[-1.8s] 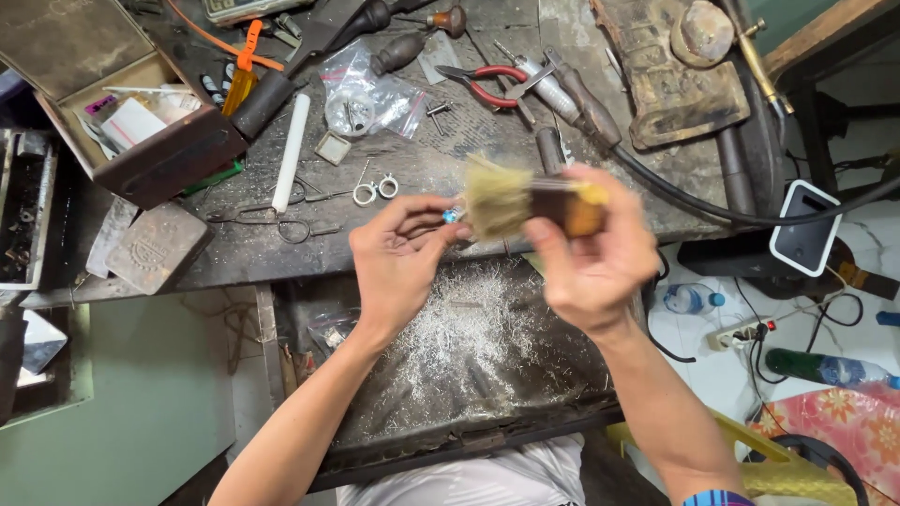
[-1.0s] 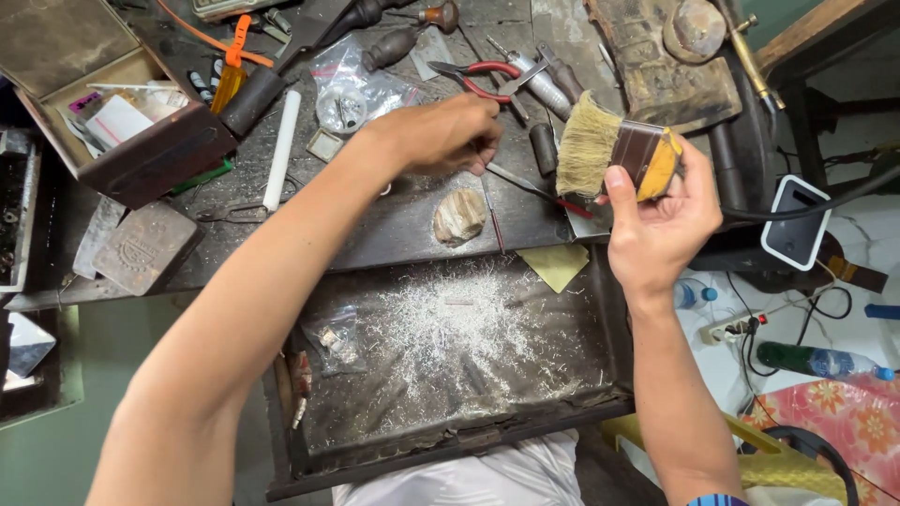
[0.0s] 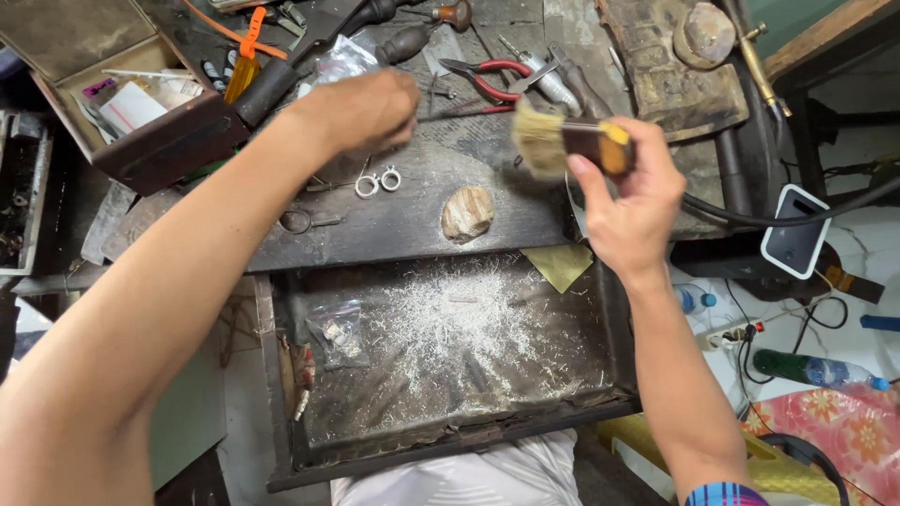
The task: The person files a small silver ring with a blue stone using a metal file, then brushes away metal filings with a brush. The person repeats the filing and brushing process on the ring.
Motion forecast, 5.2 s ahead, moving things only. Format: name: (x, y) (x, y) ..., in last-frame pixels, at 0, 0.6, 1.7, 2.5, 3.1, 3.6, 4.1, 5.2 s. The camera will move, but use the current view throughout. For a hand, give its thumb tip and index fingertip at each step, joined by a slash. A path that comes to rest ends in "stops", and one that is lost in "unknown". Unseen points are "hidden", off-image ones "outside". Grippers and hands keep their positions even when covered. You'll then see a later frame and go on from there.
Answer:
wide brush with yellow and brown handle: (570, 142) (451, 151) (504, 93) (520, 179) (527, 214) (527, 234) (575, 198) (520, 234)
silver ring with blue stone: hidden hidden hidden hidden (419, 182) (429, 190) (438, 198) (426, 189)
slim metal file: (461, 112) (437, 101) (413, 105) stops
needle file with red handle: hidden hidden (464, 181) (426, 107) (408, 114) stops
left hand: (407, 123)/(386, 139) (406, 111)/(401, 95) (419, 176)/(402, 169) (381, 136)/(388, 114) (432, 195)/(435, 171) (439, 203)/(436, 175) (441, 205)/(444, 184) (433, 199)/(429, 176)
right hand: (575, 156)/(602, 127) (481, 147)/(447, 141) (527, 111)/(512, 82) (576, 177)/(511, 177) (581, 224)/(526, 205) (552, 255)/(502, 230) (575, 213)/(547, 181) (537, 252)/(497, 236)

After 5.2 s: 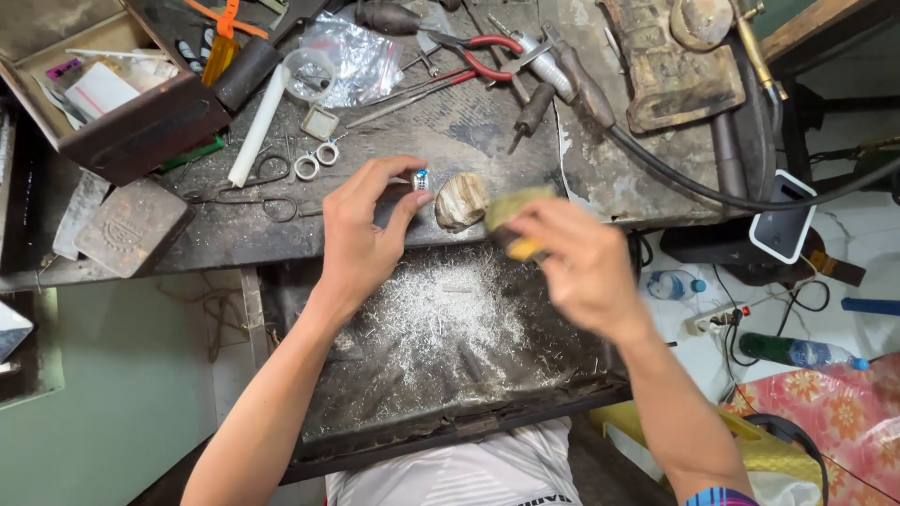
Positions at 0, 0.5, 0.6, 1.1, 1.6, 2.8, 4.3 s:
wide brush with yellow and brown handle: (517, 225) (459, 177) (447, 193) (454, 207) (408, 150) (365, 170) (412, 133)
silver ring with blue stone: (420, 179) (384, 175) (383, 171) (384, 174) (345, 164) (293, 167) (302, 168)
left hand: (428, 189)/(423, 165) (390, 176)/(391, 162) (391, 176)/(387, 159) (392, 179)/(388, 163) (352, 170)/(344, 150) (295, 180)/(281, 147) (306, 180)/(292, 152)
right hand: (535, 242)/(494, 227) (507, 182)/(451, 169) (490, 192)/(436, 198) (502, 204)/(449, 211) (459, 161)/(410, 161) (418, 157)/(357, 165) (414, 182)/(391, 123)

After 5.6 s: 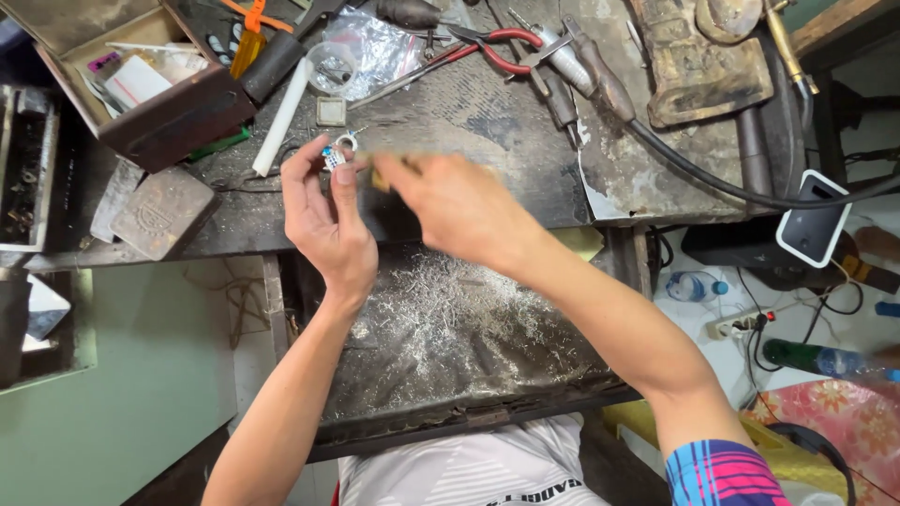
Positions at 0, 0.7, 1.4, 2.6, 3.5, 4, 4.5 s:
wide brush with yellow and brown handle: (385, 174) (381, 191) (411, 208) (429, 270) (536, 218) (510, 228) (461, 192)
silver ring with blue stone: (332, 157) (312, 171) (291, 162) (358, 155) (438, 198) (432, 192) (400, 177)
left hand: (340, 165)/(322, 139) (291, 183)/(315, 151) (272, 171)/(294, 147) (332, 159)/(365, 142) (450, 201)/(445, 187) (436, 192)/(436, 178) (410, 191)/(403, 168)
right hand: (425, 190)/(381, 171) (438, 179)/(389, 189) (459, 185)/(404, 209) (442, 277)/(436, 257) (600, 224)/(542, 216) (524, 243)/(497, 232) (490, 211)/(476, 180)

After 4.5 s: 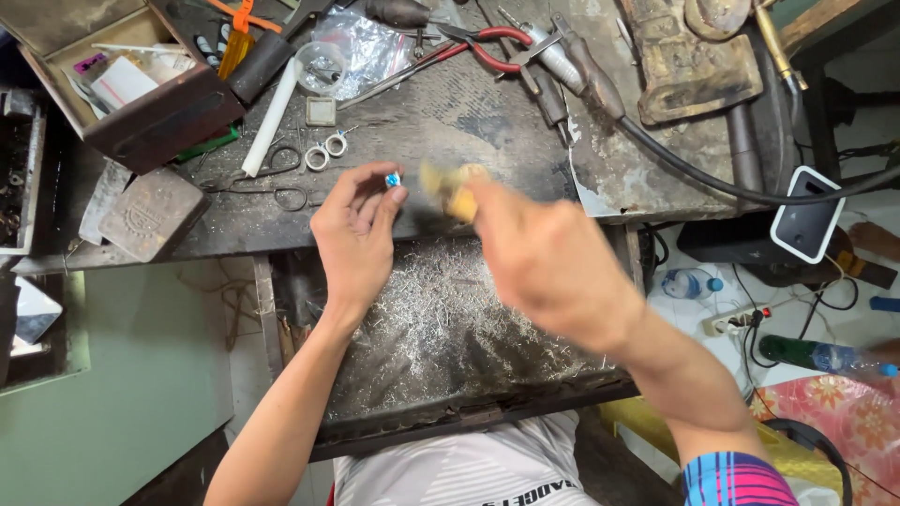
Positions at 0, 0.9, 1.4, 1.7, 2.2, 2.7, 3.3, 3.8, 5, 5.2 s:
wide brush with yellow and brown handle: (451, 193) (401, 210) (393, 189) (379, 208) (453, 277) (505, 203) (491, 194) (487, 194) (544, 111) (496, 88)
silver ring with blue stone: (392, 179) (364, 174) (317, 178) (321, 175) (366, 179) (433, 214) hidden hidden (443, 208) (443, 208)
left hand: (402, 192)/(395, 169) (374, 178)/(363, 160) (318, 184)/(314, 168) (324, 184)/(319, 165) (379, 175)/(371, 168) (449, 213)/(450, 211) (458, 225)/(450, 220) (446, 219)/(424, 208) (444, 218)/(420, 201) (446, 221)/(420, 200)
right hand: (480, 211)/(467, 181) (469, 239)/(398, 189) (431, 226)/(385, 205) (422, 215)/(392, 215) (501, 273)/(455, 268) (526, 211)/(524, 195) (508, 205)/(500, 184) (503, 202)/(500, 180) (550, 116)/(582, 64) (511, 84)/(520, 31)

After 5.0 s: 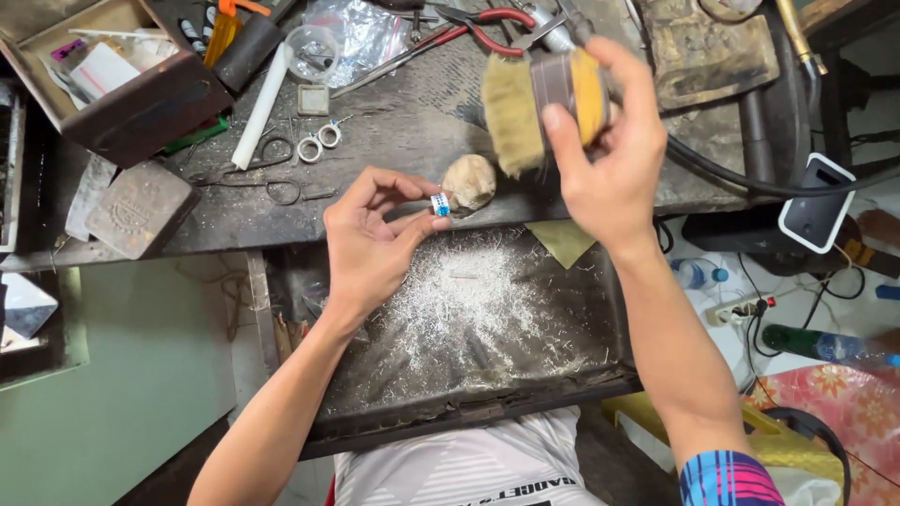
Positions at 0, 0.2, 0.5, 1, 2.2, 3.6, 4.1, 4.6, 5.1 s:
wide brush with yellow and brown handle: (546, 104) (495, 78) (433, 47) stops
silver ring with blue stone: (440, 205) (440, 205) (438, 208) (434, 201) (448, 208) (488, 202) (478, 161) (484, 157) (486, 153)
slim metal file: hidden hidden hidden hidden outside (499, 198) (513, 211) (513, 180) (503, 178)
left hand: (442, 215)/(416, 198) (443, 218)/(416, 197) (452, 220)/(445, 190) (448, 206)/(442, 194) (464, 215)/(452, 202) (491, 207)/(484, 205) (495, 161)/(482, 155) (497, 172)/(494, 146) (480, 153)/(495, 139)
right hand: (553, 107)/(587, 51) (511, 73)/(521, 15) (516, 56)/(536, 113) (555, 32)/(551, 14) (475, 37)/(472, 26) (513, 249)/(502, 219) (524, 240)/(523, 197) (527, 236)/(519, 202) (518, 236)/(512, 203)

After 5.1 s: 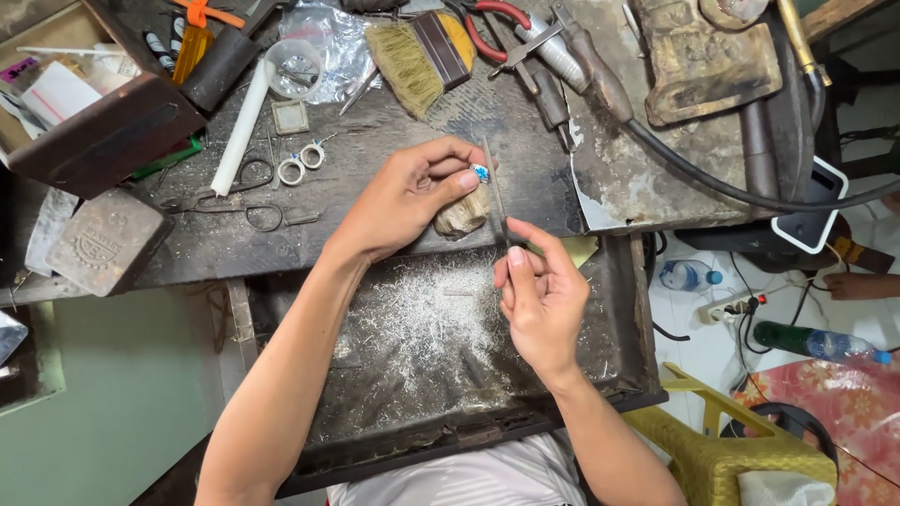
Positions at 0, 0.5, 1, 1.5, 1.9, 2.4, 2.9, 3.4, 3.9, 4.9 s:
slim metal file: (496, 197) (497, 196) (486, 154) (483, 158) (489, 177) (491, 178) (480, 162) (472, 148) (489, 177) (488, 156)
right hand: (512, 258)/(506, 223) (511, 259)/(504, 224) (503, 218)/(494, 182) (503, 222)/(492, 185) (510, 237)/(499, 203) (516, 235)/(502, 204) (513, 207)/(495, 178) (509, 202)/(490, 172) (515, 236)/(501, 200) (489, 223)/(492, 177)

